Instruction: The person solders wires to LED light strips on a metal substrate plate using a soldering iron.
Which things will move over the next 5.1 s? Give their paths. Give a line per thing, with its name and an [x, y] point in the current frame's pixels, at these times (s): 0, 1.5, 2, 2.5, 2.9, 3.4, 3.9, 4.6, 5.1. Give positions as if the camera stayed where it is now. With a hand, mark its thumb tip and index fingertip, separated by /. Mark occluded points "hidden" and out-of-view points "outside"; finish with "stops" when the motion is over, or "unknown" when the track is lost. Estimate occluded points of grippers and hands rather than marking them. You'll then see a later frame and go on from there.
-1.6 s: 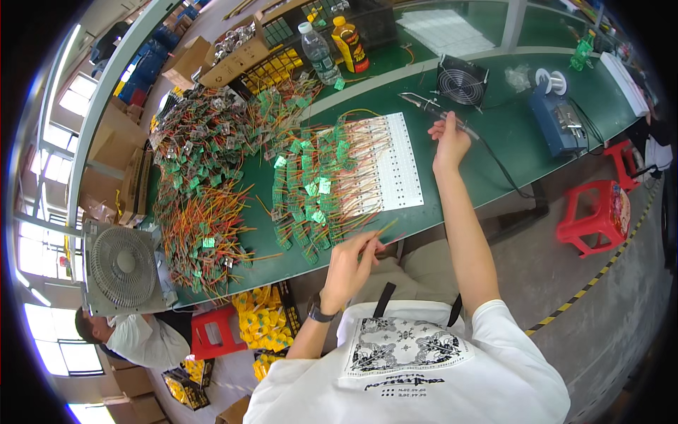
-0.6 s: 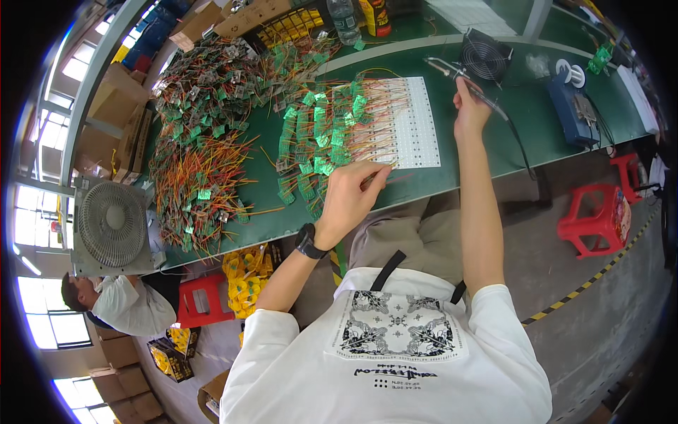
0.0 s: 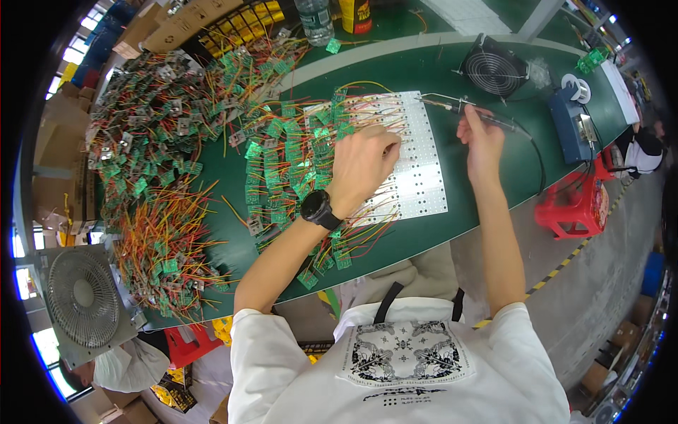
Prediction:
soldering iron with solder feed tube: [468, 109] [469, 135] [469, 136] [473, 133] [480, 128] [475, 136] stops
left hand: [394, 146]/[394, 143] [390, 141]/[391, 140] [392, 140]/[392, 140] [391, 141]/[392, 140] [413, 151]/[407, 148] [403, 147]/[399, 144] stops
right hand: [469, 109]/[467, 110] [471, 137]/[468, 129] [469, 137]/[467, 129] [478, 134]/[474, 128] [485, 129]/[484, 123] [478, 137]/[477, 131] [471, 143]/[470, 135] unknown

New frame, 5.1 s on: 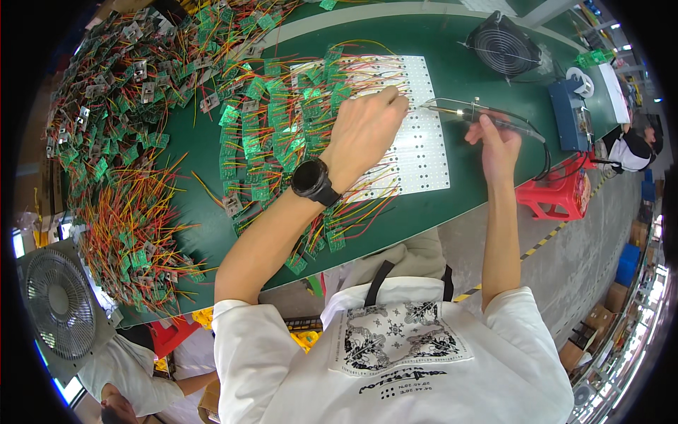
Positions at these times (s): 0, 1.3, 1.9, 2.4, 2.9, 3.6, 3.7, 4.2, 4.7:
small green circuit board with red and yellow wires: hidden [200, 270] [183, 248] [197, 227] [218, 252] [297, 248] [304, 247] [325, 251] [385, 137]
left hand: [402, 114]/[396, 111] [203, 274]/[189, 258] [188, 245]/[179, 236] [201, 228]/[183, 211] [210, 238]/[207, 234] [288, 231]/[288, 212] [297, 230]/[297, 212] [317, 238]/[319, 221] [387, 121]/[386, 105]
right hand: [481, 119]/[479, 110] [486, 109]/[481, 103] [485, 108]/[481, 103] [486, 108]/[481, 103] [484, 110]/[480, 104] [486, 110]/[482, 105] [486, 110]/[482, 105] [486, 110]/[481, 104] [496, 108]/[491, 104]

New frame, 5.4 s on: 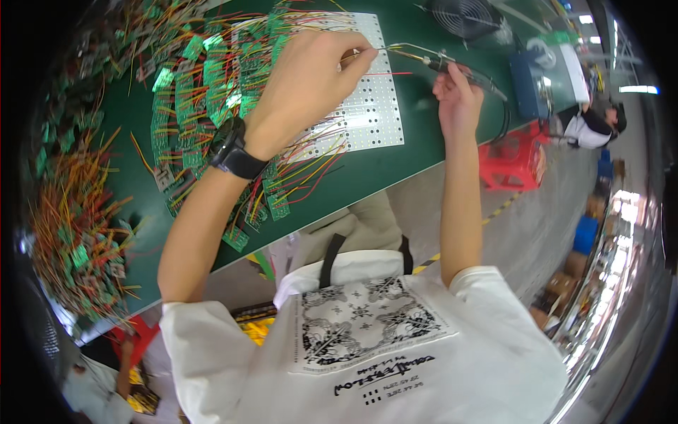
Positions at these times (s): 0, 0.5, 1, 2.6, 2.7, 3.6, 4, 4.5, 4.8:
soldering iron with solder feed tube: [445, 66] [451, 67] [449, 76] hidden hidden [445, 73] [441, 74] [437, 78] [436, 78]
left hand: [369, 56]/[362, 51] [361, 75]/[351, 76] [354, 73]/[348, 76] [351, 74]/[343, 76] [351, 74]/[343, 77] [368, 81]/[364, 79] [368, 85]/[361, 81] [356, 77]/[349, 74] [355, 76]/[347, 74]

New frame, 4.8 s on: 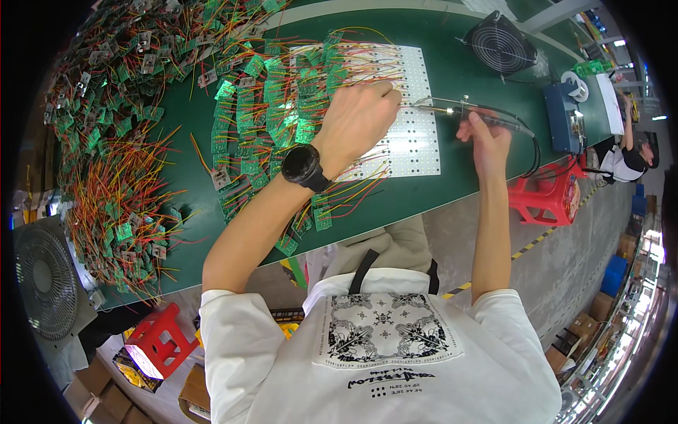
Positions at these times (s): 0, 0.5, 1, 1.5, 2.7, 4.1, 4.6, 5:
left hand: [396, 107]/[388, 105] [396, 106]/[388, 104] [395, 106]/[388, 103] [398, 107]/[391, 104] [397, 108]/[390, 104] [396, 107]/[389, 103] [398, 107]/[391, 104] [406, 102]/[399, 85]

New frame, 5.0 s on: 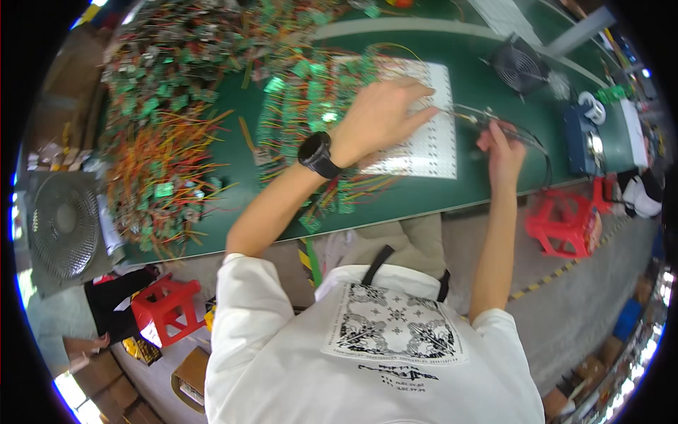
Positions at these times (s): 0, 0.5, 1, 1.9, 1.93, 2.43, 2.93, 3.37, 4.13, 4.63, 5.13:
small green circuit board with red and yellow wires: [215, 183] [215, 183] [216, 196] [249, 223] [248, 224] [251, 227] hidden hidden hidden hidden hidden
left hand: [429, 110]/[424, 96] [199, 170]/[195, 166] [230, 189]/[221, 187] [243, 218]/[226, 200] [242, 219]/[225, 200] [242, 210]/[241, 207] [400, 112]/[405, 109] [423, 131]/[418, 130] [420, 125]/[418, 122] [428, 122]/[427, 118] [422, 123]/[421, 121]

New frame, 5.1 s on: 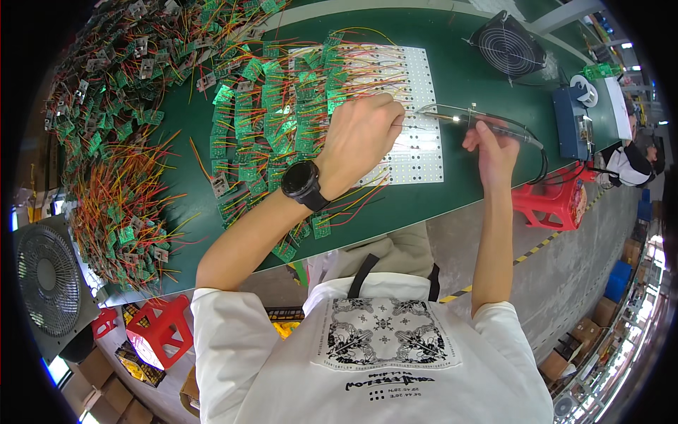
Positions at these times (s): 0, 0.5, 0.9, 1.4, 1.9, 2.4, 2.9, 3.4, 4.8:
left hand: [398, 120]/[396, 117] [397, 120]/[395, 117] [396, 119]/[394, 117] [396, 120]/[393, 118] [395, 121]/[393, 118] [413, 130]/[402, 130] [411, 126]/[400, 124] [397, 130]/[393, 125] [395, 128]/[392, 123]

